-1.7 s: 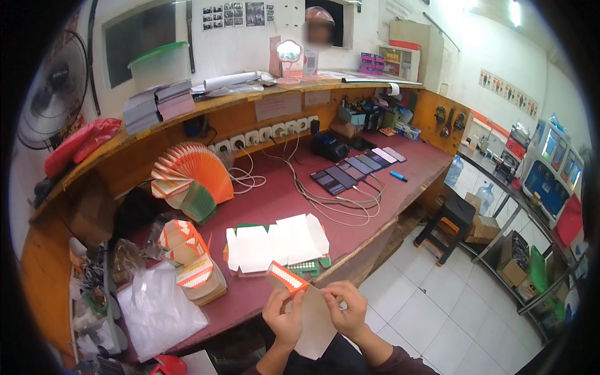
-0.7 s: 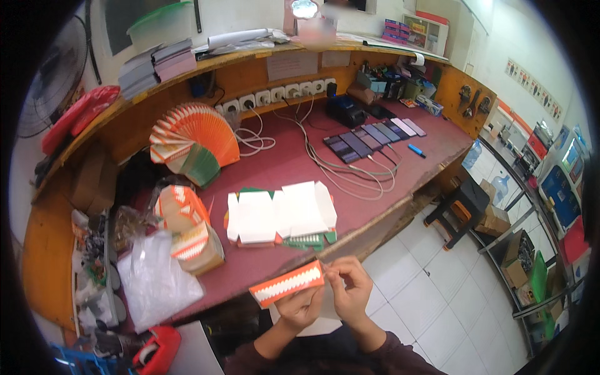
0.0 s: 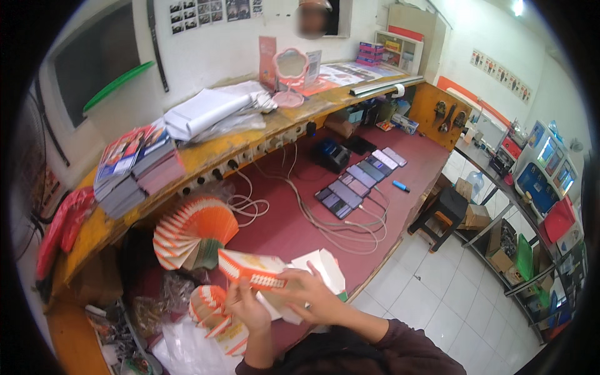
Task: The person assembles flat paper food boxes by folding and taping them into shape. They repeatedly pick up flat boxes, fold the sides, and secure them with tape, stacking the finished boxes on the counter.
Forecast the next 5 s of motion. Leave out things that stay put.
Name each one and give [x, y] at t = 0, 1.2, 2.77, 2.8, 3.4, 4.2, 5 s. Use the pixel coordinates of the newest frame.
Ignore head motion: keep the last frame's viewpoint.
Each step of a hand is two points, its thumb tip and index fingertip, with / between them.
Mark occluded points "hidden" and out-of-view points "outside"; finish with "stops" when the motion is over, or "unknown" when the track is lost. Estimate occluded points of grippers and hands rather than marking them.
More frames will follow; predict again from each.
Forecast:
orange and white paper food box: [257, 277] [300, 191] [286, 213] [286, 212] [286, 213] [290, 214] [292, 212]
white paper receipt: [399, 90] [394, 93] [330, 49] stops
left hand: [243, 278]/[249, 278] [294, 196]/[293, 197] [281, 219]/[284, 218] [281, 219]/[284, 218] [282, 220]/[285, 220] [286, 221]/[288, 221] [288, 222]/[288, 222]
right hand: [292, 307]/[276, 292] [400, 88]/[402, 79] [335, 53]/[336, 44] [335, 52]/[335, 43] [334, 54]/[333, 44] [331, 54]/[334, 46] [328, 59]/[333, 46]

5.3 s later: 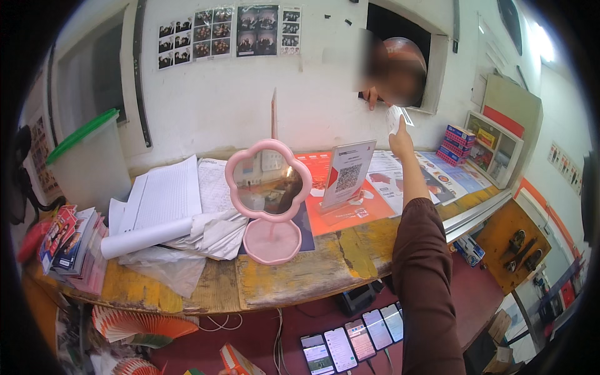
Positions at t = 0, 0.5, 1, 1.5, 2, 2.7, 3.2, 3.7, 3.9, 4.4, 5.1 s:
orange and white paper food box: [240, 362] [244, 363] [247, 372] outside outside outside outside outside outside outside outside
white paper receipt: [398, 118] [394, 115] [398, 118] [416, 120] [416, 120] hidden hidden hidden hidden hidden hidden
left hand: [229, 373]/[230, 371] [231, 371]/[231, 368] [236, 374]/[234, 370] outside outside outside outside outside outside outside outside
right hand: [393, 136]/[404, 115] [389, 130]/[400, 111] [411, 100]/[420, 95] outside/[293, 371] outside outside outside outside outside outside outside

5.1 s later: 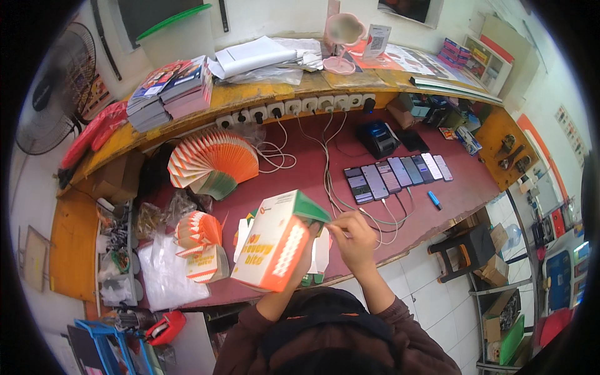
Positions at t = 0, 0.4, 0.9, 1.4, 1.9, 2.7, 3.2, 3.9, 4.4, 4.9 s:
orange and white paper food box: [277, 242] [296, 247] [266, 242] [290, 250] [271, 279] [215, 357] [216, 370] [248, 294] [229, 295] [213, 331]
left hand: [317, 229]/[314, 223] [337, 239]/[333, 228] [300, 246]/[297, 239] [303, 260]/[304, 251] [299, 281]/[300, 274] [238, 341]/[233, 332] [239, 367]/[231, 358] outside outside [235, 341]/[225, 325]
right hand: [331, 222]/[336, 221] [346, 224]/[352, 231] [308, 252]/[309, 237] [315, 261]/[316, 255] [306, 285]/[310, 280] [245, 348]/[233, 342] [230, 349]/[212, 341] [253, 305]/[251, 294] [236, 303]/[236, 296] [232, 325]/[232, 309]

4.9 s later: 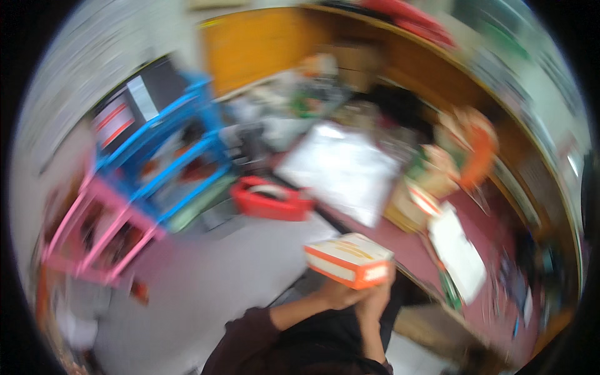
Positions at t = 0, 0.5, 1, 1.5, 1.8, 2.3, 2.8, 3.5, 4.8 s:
orange and white paper food box: [351, 261] [508, 209] [515, 266] [502, 280] [488, 262] [480, 177] [449, 186] [498, 200] [498, 200]
orange and white paper food box: [457, 251] [457, 251] [457, 251] [457, 251] [457, 251] [457, 251] [457, 251] [451, 252] [496, 236]
left hand: [371, 293]/[375, 267] [428, 272]/[427, 265] [442, 284]/[432, 274] [406, 296]/[396, 311] [410, 287]/[405, 301] [389, 191]/[403, 182] [391, 190]/[393, 167] [445, 270]/[449, 265] [492, 265]/[497, 257]
right hand: [368, 275]/[387, 260] [421, 279]/[452, 252] [426, 292]/[430, 300] [459, 290]/[445, 296] [429, 284]/[414, 283] [427, 220]/[431, 215] [414, 206]/[417, 205] [464, 284]/[471, 284] [490, 273]/[501, 263]

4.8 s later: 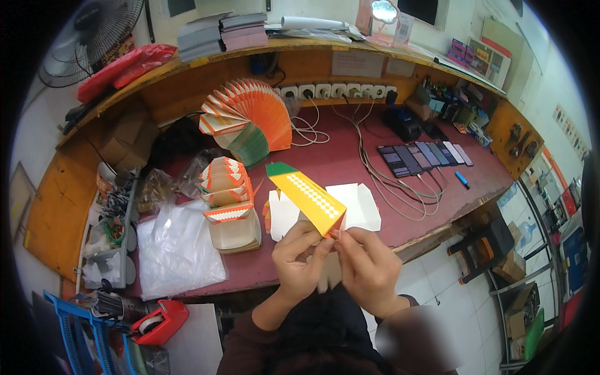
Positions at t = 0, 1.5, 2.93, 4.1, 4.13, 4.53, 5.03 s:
orange and white paper food box: [311, 206] [311, 219] [299, 204] [322, 236] [322, 247] [316, 232] [324, 232]
left hand: [332, 241]/[332, 227] [351, 245]/[336, 224] [355, 236]/[354, 217] [357, 246]/[356, 243] [356, 248]/[358, 245] [350, 250]/[355, 247] [357, 245]/[356, 238]
right hand: [339, 246]/[341, 231] [349, 239]/[350, 230] [354, 253]/[360, 230] [371, 245]/[376, 241] [370, 246]/[376, 242] [376, 230]/[377, 228] [366, 234]/[369, 232]

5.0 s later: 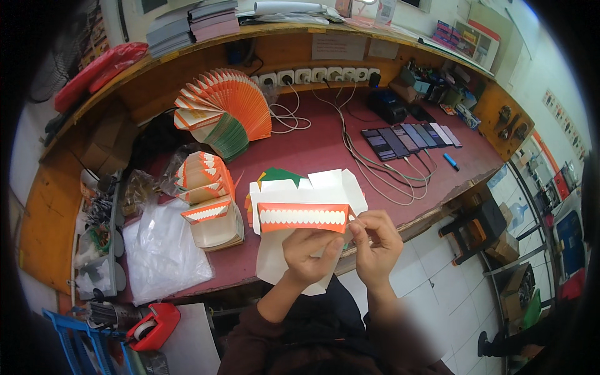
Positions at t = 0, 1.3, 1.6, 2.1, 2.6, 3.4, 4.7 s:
orange and white paper food box: [300, 228] [299, 231] [289, 240] [298, 198] [301, 215] [309, 218] [329, 292]
left hand: [341, 237]/[339, 230] [346, 234]/[334, 213] [312, 229]/[312, 217] [318, 220]/[317, 209] [316, 227]/[312, 211] [330, 238]/[334, 234] [305, 271]/[304, 262]
right hand: [349, 225]/[353, 222] [356, 227]/[360, 221] [353, 237]/[354, 232] [329, 246]/[341, 224] [346, 237]/[356, 222] [351, 243]/[354, 237] [326, 292]/[339, 287]

